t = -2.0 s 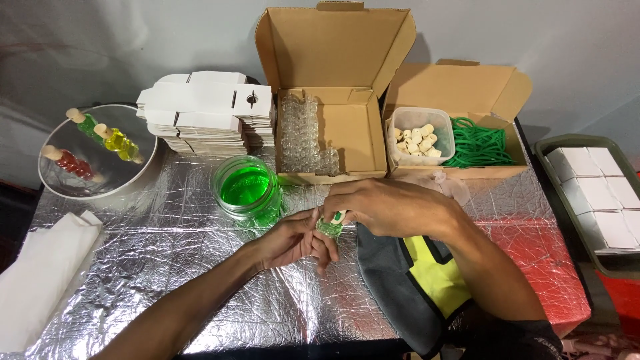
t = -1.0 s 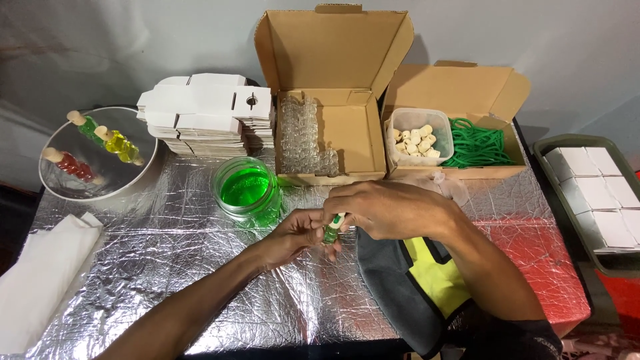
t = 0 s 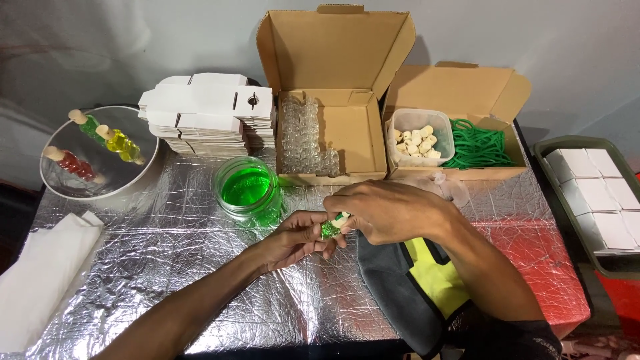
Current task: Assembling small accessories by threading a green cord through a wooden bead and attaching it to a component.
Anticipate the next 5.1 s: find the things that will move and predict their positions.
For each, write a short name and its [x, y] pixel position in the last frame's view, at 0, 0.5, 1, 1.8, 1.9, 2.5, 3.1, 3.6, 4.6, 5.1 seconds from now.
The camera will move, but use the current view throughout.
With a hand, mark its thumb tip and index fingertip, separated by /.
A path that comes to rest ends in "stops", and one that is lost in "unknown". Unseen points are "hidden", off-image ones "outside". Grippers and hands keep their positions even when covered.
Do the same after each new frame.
small glass bottle with wooden cap: [331, 228] [328, 219] [324, 223] [322, 217] [322, 217] [320, 215] [320, 216] [322, 214] [327, 216] [326, 218]
green cord: [340, 216] [337, 209] [334, 213] [328, 209] [328, 206] [339, 198] [340, 199] [328, 201] [341, 198] [337, 203]
left hand: [321, 226]/[347, 221] [340, 240]/[318, 198] [330, 242]/[331, 236] [334, 224]/[332, 212] [335, 225]/[334, 211] [333, 220]/[331, 203] [329, 217]/[337, 208] [328, 213]/[335, 208] [334, 220]/[335, 210] [336, 219]/[338, 209]
right hand: [364, 216]/[327, 210] [363, 216]/[322, 205] [360, 220]/[320, 211] [346, 204]/[307, 188] [343, 202]/[306, 190] [327, 198]/[317, 200] [329, 193]/[314, 193] [337, 191]/[315, 188] [349, 185]/[329, 181] [346, 188]/[330, 189]

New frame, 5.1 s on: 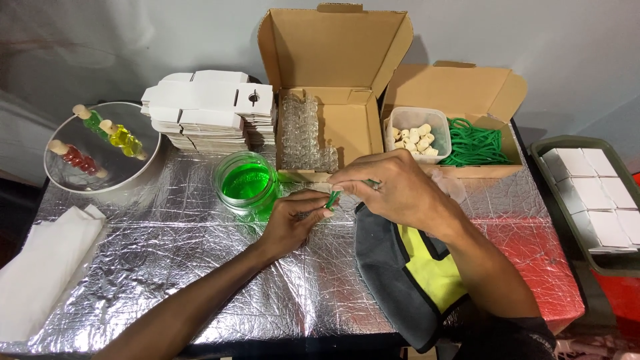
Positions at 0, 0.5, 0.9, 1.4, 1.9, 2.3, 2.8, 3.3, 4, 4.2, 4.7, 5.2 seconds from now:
green cord: [335, 196] [341, 192] [340, 189] [338, 188] [348, 189] [356, 190] [363, 184] [366, 180] [374, 178] [378, 173] [365, 180] [356, 186]
right hand: [344, 180]/[328, 181] [352, 173]/[341, 180] [360, 171]/[345, 178] [363, 168]/[351, 181] [385, 175]/[369, 178] [428, 174]/[392, 181] [423, 162]/[400, 160] [430, 154]/[407, 155] [434, 153]/[425, 180] [464, 158]/[436, 177] [433, 162]/[410, 181] [403, 166]/[377, 170]

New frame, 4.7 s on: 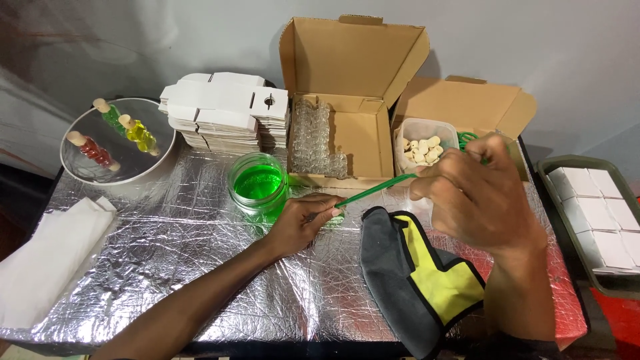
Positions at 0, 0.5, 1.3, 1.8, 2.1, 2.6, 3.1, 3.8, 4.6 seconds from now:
small glass bottle with wooden cap: [335, 215] [336, 216] [335, 214] [325, 202] [324, 201] [327, 201] [325, 199] [326, 200] [324, 206]
green cord: [378, 188] [368, 194] [368, 191] [359, 233] [355, 233] [355, 239] [349, 242] stops
gray and yellow cloth: [417, 277] [417, 277] [417, 277] [417, 277] [417, 277] [413, 288] [496, 299] [507, 288] [504, 262]
left hand: [337, 213]/[345, 201] [340, 220]/[346, 204] [342, 227]/[345, 202] [329, 208]/[335, 192] [331, 208]/[336, 190] [326, 209]/[339, 194] [326, 210]/[340, 195] [325, 212]/[342, 196] [328, 217]/[338, 182]
right hand: [450, 174]/[426, 192] [418, 177]/[392, 179] [412, 180]/[397, 174] [409, 192]/[391, 179] [436, 197]/[403, 190] [419, 293]/[402, 249] [561, 289]/[531, 252] [530, 289]/[538, 267] [508, 231]/[498, 209]

